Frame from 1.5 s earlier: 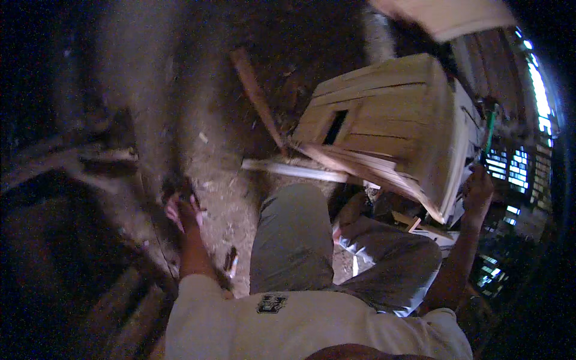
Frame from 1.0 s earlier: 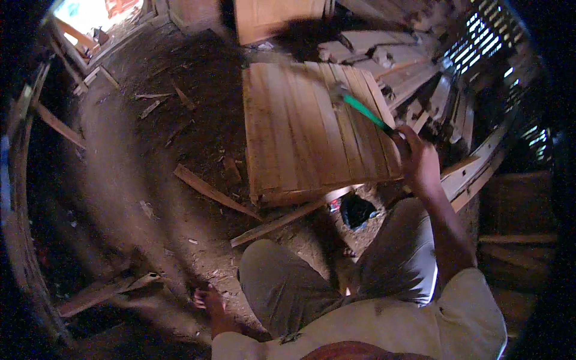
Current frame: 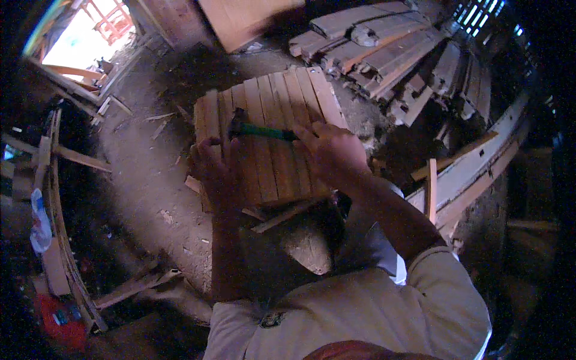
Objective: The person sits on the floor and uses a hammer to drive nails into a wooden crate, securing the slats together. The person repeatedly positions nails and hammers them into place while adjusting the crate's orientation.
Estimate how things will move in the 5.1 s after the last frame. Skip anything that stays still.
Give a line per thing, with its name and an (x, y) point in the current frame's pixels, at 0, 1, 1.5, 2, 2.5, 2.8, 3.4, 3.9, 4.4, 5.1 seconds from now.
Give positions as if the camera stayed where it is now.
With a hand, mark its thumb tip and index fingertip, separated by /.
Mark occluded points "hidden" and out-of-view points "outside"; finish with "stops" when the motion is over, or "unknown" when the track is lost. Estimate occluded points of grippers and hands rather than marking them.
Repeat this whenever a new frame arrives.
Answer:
green and black claw hammer: (275, 134) (280, 137) (280, 137) (280, 137) (280, 137) (286, 133) (285, 144) (279, 174) (286, 180) (277, 171)
slatted wooden crate: (268, 144) (265, 144) (267, 147) (267, 145) (269, 142) (270, 141) (273, 149) (270, 174) (281, 175) (268, 167)
left hand: (234, 146)/(221, 145) (227, 143)/(207, 139) (239, 150)/(214, 136) (318, 194)/(314, 171) (324, 194)/(313, 177) (336, 194)/(323, 174) (248, 126)/(243, 102) (248, 157)/(247, 129) (258, 150)/(257, 123) (247, 148)/(246, 122)
right hand: (303, 144)/(298, 126) (307, 127)/(297, 109) (281, 78)/(292, 67) (283, 79)/(295, 70) (294, 97)/(300, 74) (311, 148)/(313, 123) (311, 160)/(319, 134) (305, 187)/(311, 164) (312, 205)/(317, 184) (302, 179)/(308, 162)

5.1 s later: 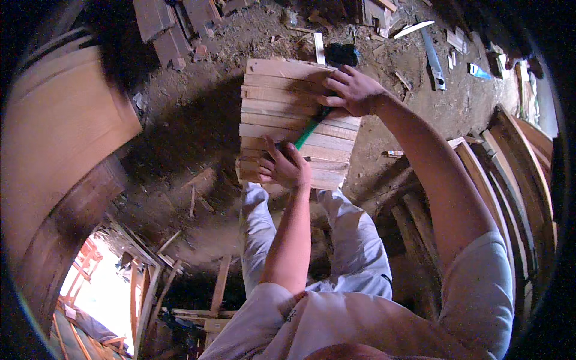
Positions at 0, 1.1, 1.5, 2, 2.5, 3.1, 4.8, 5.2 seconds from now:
green and black claw hammer: (314, 125) (318, 119) (320, 121) (313, 154) (318, 154) stops
slatted wooden crate: (297, 124) (296, 122) (298, 125) (301, 120) (313, 125) (307, 124) (302, 126) (302, 126)
small black plastic bag: (342, 54) hidden hidden hidden (337, 46) (344, 57) (353, 174) (353, 174)
left hand: (289, 144)/(263, 138) (261, 63)/(244, 61) (265, 58)/(248, 57) (254, 53)/(242, 54) (239, 57)/(236, 56) (242, 57)/(238, 58) (238, 343)/(255, 334) (232, 346)/(238, 334)
right hand: (332, 111)/(320, 100) (336, 93)/(334, 73) (342, 109)/(336, 101) (341, 156)/(349, 148) (345, 67)/(344, 63) (354, 67)/(356, 64) (371, 239)/(387, 230) (371, 247)/(386, 239)

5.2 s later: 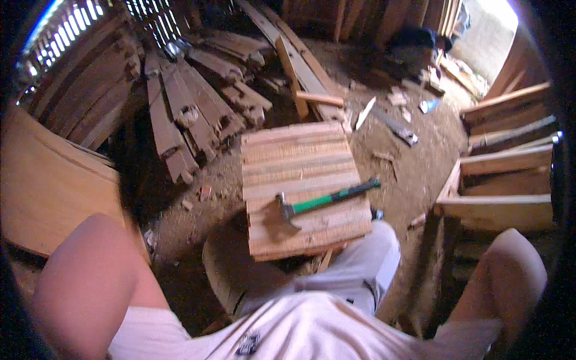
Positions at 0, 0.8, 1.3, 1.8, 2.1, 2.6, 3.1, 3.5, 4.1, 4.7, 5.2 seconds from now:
green and black claw hammer: (328, 198) (328, 198) (328, 198) (328, 198) (328, 198) (327, 199) (327, 199) (340, 191) (342, 130) stops
small black plastic bag: (377, 215) (377, 215) (367, 212) (360, 212) (358, 213) (380, 189) stops
right hand: (437, 202)/(441, 181) (376, 214)/(378, 215) (368, 225)/(368, 227) (363, 224)/(364, 223) (363, 225)/(363, 223) (354, 200)/(352, 182) (339, 202)/(333, 192) (352, 198)/(347, 184) (331, 140)/(336, 145) (334, 132)/(334, 133) (334, 135)/(333, 136)

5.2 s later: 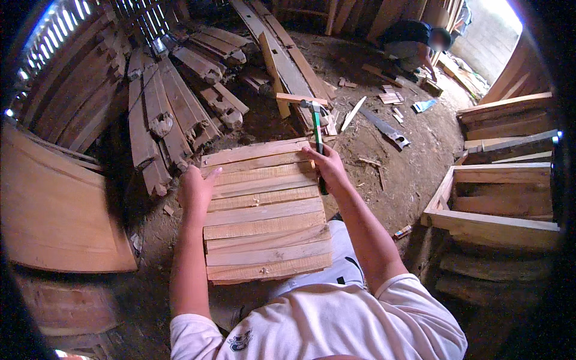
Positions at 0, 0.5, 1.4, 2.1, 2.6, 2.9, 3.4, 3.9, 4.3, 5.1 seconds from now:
green and black claw hammer: (319, 142) (308, 144) (311, 148) (337, 149) (374, 198) (378, 214) (371, 204) (344, 189) (345, 165) (317, 150)
small metal nail: hidden hidden hidden hidden hidden hidden (314, 200) (325, 200) (305, 157) (297, 142)
left hand: (221, 171)/(199, 175) (282, 137)/(288, 131) (283, 147)/(291, 134) (280, 138)/(290, 130) (291, 173)/(303, 154) (285, 200)/(295, 179) (315, 188)/(314, 188) (326, 194)/(325, 194) (303, 162)/(305, 157) (294, 143)/(293, 145)
right hand: (305, 148)/(307, 146) (295, 151)/(300, 151) (298, 158)/(305, 151) (324, 156)/(326, 153) (364, 204)/(365, 199) (367, 217)/(368, 216) (352, 218)/(356, 215) (329, 211)/(331, 211) (333, 185)/(333, 185) (303, 164)/(313, 146)

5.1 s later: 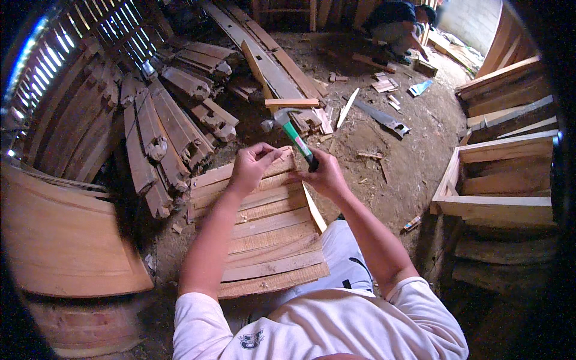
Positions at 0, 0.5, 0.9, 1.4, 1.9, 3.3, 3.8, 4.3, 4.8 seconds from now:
green and black claw hammer: (307, 155) (305, 158) (354, 179) (373, 208) (352, 171) (331, 159) (328, 169) (345, 174) (329, 162)
small metal nail: (282, 151) (289, 158) (287, 155) (290, 152) (293, 153) (294, 155) (294, 155) (289, 153) (289, 153)
left hand: (279, 154)/(278, 155) (286, 158)/(287, 159) (288, 158)/(286, 158) (290, 155)/(287, 158) (294, 156)/(287, 161) (297, 158)/(291, 161) (297, 158)/(290, 160) (277, 161)/(277, 138) (279, 174)/(259, 154)
right hand: (291, 173)/(301, 152) (290, 173)/(296, 162) (350, 201)/(351, 188) (371, 226)/(371, 216) (362, 202)/(357, 176) (352, 198)/(340, 159) (352, 199)/(339, 166) (364, 208)/(357, 175) (350, 196)/(337, 162)

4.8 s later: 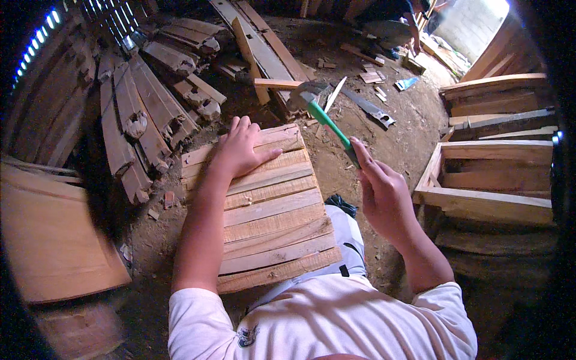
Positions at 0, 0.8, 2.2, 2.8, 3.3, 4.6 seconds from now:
green and black claw hammer: (345, 142) (343, 147) (365, 139) (345, 151) (367, 136) (340, 156)
left hand: (278, 153)/(255, 132) (282, 150)/(258, 128) (273, 139)/(257, 130) stops
right hand: (364, 178)/(355, 142) (366, 181)/(356, 143) (374, 172)/(371, 136) (365, 178)/(358, 148) (372, 175)/(371, 139) (363, 184)/(356, 150)

